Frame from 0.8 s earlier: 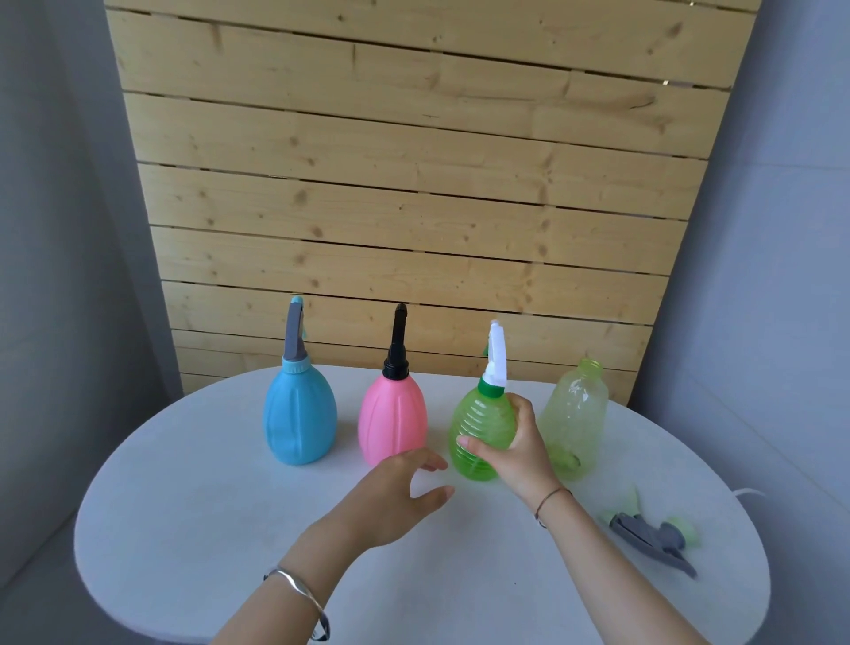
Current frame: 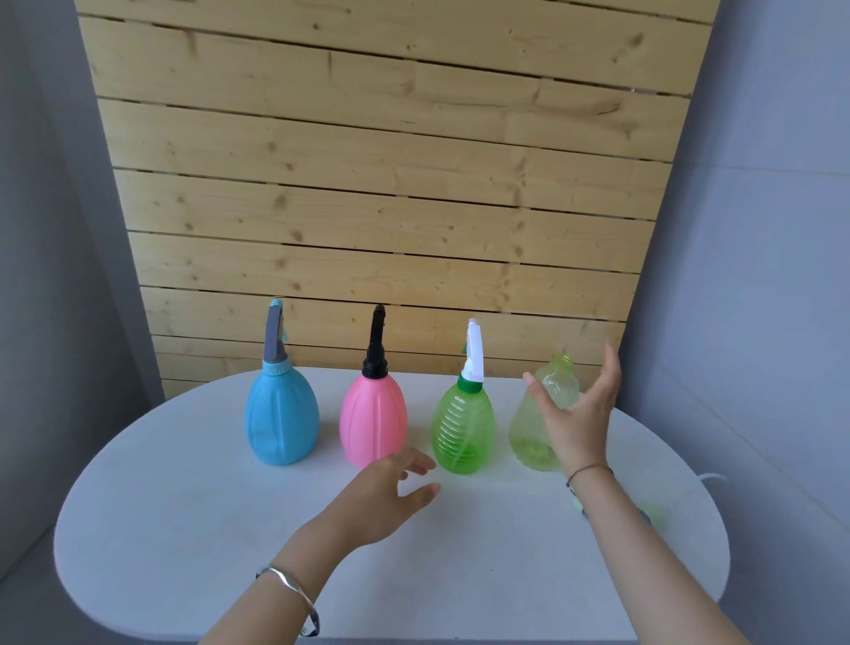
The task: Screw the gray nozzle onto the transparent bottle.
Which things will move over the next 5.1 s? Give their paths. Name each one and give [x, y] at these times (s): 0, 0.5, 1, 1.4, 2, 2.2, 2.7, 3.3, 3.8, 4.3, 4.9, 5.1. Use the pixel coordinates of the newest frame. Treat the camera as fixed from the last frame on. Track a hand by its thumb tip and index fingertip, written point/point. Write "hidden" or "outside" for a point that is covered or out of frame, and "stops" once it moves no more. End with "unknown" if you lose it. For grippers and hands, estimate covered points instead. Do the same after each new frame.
transparent pale green bottle: [542, 419] [572, 424] [524, 472] [514, 482] [471, 471] [440, 475] [424, 476] [444, 471] [389, 406] [399, 427] [404, 418] [408, 413]
gray spray nozzle with pale green trigger: [643, 513] [643, 513] [643, 513] [627, 521] [723, 343] [727, 315] [678, 313] [547, 356] [528, 315] [503, 311] [515, 332] [532, 333]
left hand: [437, 482]/[437, 459] [499, 478]/[480, 429] [550, 543]/[505, 442] [542, 552]/[497, 449] [491, 534]/[462, 446] [452, 540]/[431, 449] [433, 540]/[417, 446] [455, 538]/[437, 428] [365, 399]/[375, 381] [358, 401]/[400, 429] [338, 395]/[400, 425] [386, 426]/[393, 392]
right hand: [528, 375]/[599, 343] [571, 386]/[607, 379] [608, 457]/[608, 436] [613, 534]/[612, 502] [705, 339]/[652, 326] [719, 314]/[665, 298] [673, 308]/[613, 300] [491, 379]/[483, 380] [489, 350]/[473, 335] [477, 361]/[461, 332] [484, 362]/[473, 356] [499, 359]/[481, 352]

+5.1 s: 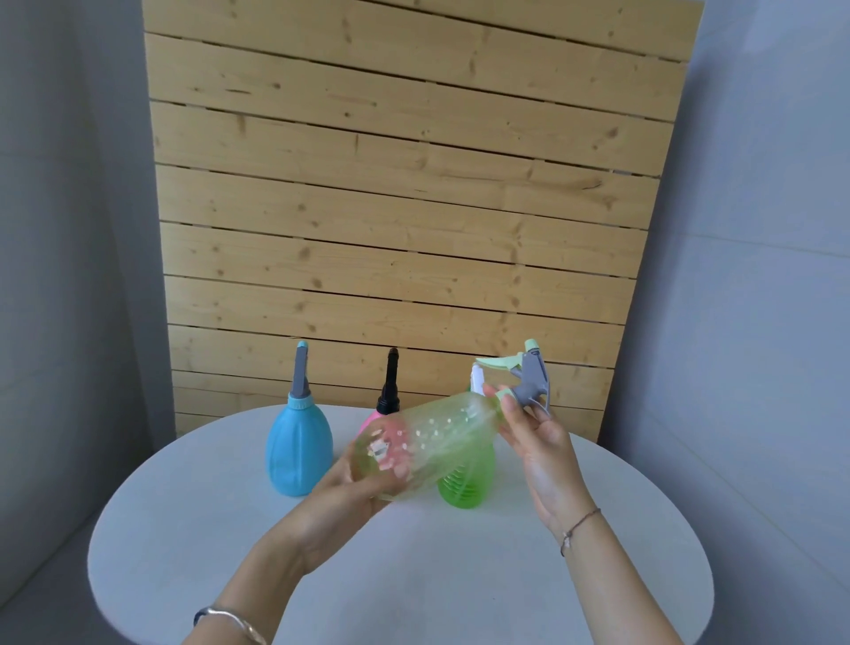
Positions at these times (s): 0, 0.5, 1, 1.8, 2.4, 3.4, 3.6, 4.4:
transparent pale green bottle: [422, 444] [426, 445] [423, 450] [425, 450] [426, 460] [570, 391] [557, 439] [542, 459]
gray spray nozzle with pale green trigger: [530, 376] [534, 385] [528, 391] [534, 393] [514, 376] [633, 305] [580, 360] [556, 380]
left hand: [405, 454]/[408, 426] [423, 482]/[397, 425] [381, 435]/[391, 421] [397, 448]/[398, 426] [402, 433]/[426, 461] [453, 456]/[468, 458] [457, 466]/[452, 462] [466, 465]/[458, 452]
right hand: [502, 398]/[486, 392] [498, 409]/[496, 411] [490, 412]/[481, 406] [499, 411]/[484, 402] [489, 398]/[475, 383] [544, 394]/[585, 370] [537, 443]/[568, 416] [522, 466]/[555, 434]

